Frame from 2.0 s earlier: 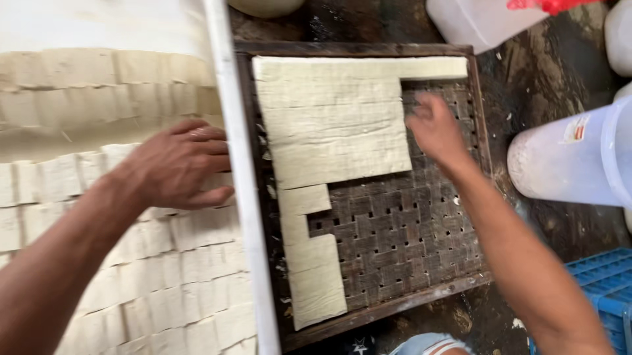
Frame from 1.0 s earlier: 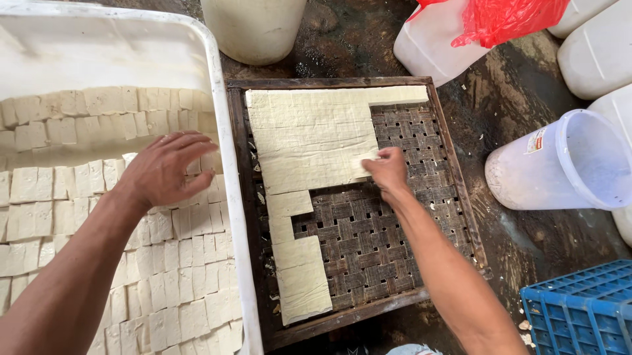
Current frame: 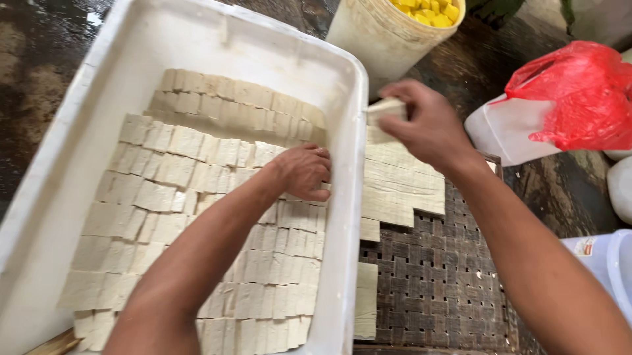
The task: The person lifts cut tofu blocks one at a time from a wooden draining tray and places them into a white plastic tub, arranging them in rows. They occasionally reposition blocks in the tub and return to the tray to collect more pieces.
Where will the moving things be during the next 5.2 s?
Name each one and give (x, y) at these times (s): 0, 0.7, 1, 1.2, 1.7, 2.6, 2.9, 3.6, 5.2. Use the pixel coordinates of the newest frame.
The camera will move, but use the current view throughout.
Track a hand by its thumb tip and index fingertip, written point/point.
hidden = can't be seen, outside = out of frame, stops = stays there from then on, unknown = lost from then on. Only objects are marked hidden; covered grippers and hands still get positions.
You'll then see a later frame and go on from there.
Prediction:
small stack of white tofu blocks: (385, 118) (337, 154) (323, 164) (323, 170) (328, 166) stops
stack of white tofu blocks: (485, 170) (485, 170) (485, 170) (485, 170) (485, 170) (485, 170) (482, 171) (473, 164) (459, 152)
left hand: (324, 194)/(321, 183) (317, 191)/(298, 187) (312, 191)/(301, 188) (310, 190)/(296, 187) (305, 187)/(295, 186) (324, 153)/(326, 142) (358, 251)/(363, 232) (350, 251)/(354, 245) (382, 246)/(377, 237)
right hand: (384, 125)/(388, 101) (321, 149)/(323, 140) (317, 156)/(322, 149) (324, 162)/(329, 160) (312, 143)/(303, 128) (461, 218)/(477, 207) (477, 168)/(509, 165) (477, 160)/(491, 154) (463, 147)/(477, 146)

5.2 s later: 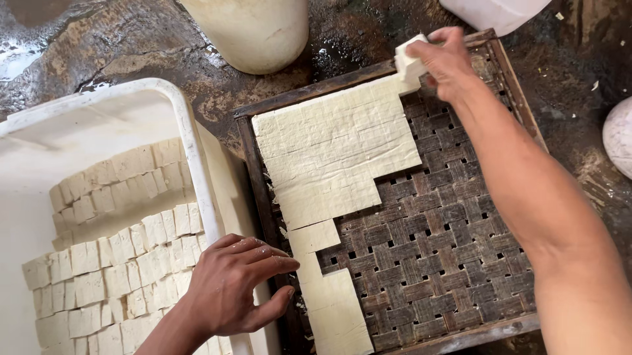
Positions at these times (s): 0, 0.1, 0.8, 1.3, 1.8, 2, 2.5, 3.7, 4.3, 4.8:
stack of white tofu blocks: (411, 61) (403, 72) (311, 50) (175, 18) (73, 199) (82, 203) (77, 231) stops
stack of white tofu blocks: (387, 89) (387, 89) (387, 89) (387, 89) (387, 89) (387, 89) (387, 89) hidden (401, 87) (391, 85)
left hand: (287, 288)/(291, 269) (287, 289)/(291, 268) (303, 272)/(303, 253) (307, 261)/(291, 255) (317, 330)/(322, 307) (318, 333)/(324, 308) (311, 339)/(318, 315) outside outside outside
right hand: (408, 55)/(433, 37) (401, 60)/(421, 50) unknown

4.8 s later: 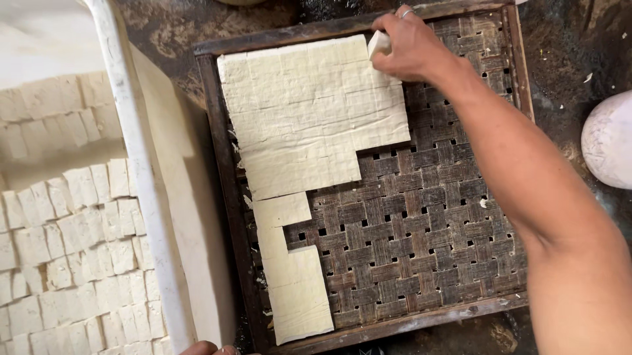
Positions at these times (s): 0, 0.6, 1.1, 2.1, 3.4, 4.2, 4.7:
stack of white tofu blocks: (379, 45) (385, 66) (380, 66) (383, 94) (389, 116) outside (5, 151)
left hand: outside/(263, 346) outside/(274, 354) outside/(267, 354) outside outside outside outside
right hand: (381, 59)/(380, 33) (386, 63)/(392, 60) (379, 71)/(394, 72) (376, 99)/(395, 78) (386, 108)/(394, 95) outside outside/(32, 119)

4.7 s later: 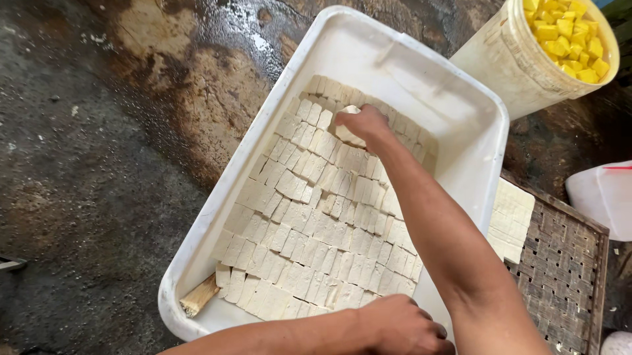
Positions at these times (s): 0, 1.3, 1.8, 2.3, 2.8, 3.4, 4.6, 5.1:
stack of white tofu blocks: (350, 126) (342, 137) stops
stack of white tofu blocks: (482, 268) (482, 268) (482, 268) (486, 269) (466, 259) (456, 249) (453, 270) (469, 265)
left hand: (430, 351)/(436, 352) outside/(416, 344) outside outside outside outside outside outside
right hand: (338, 121)/(355, 117) (395, 127)/(408, 106) (482, 266)/(510, 272) (484, 263)/(499, 264) (462, 254)/(461, 264) (459, 247)/(473, 250) (455, 267)/(448, 276) (482, 254)/(471, 242)

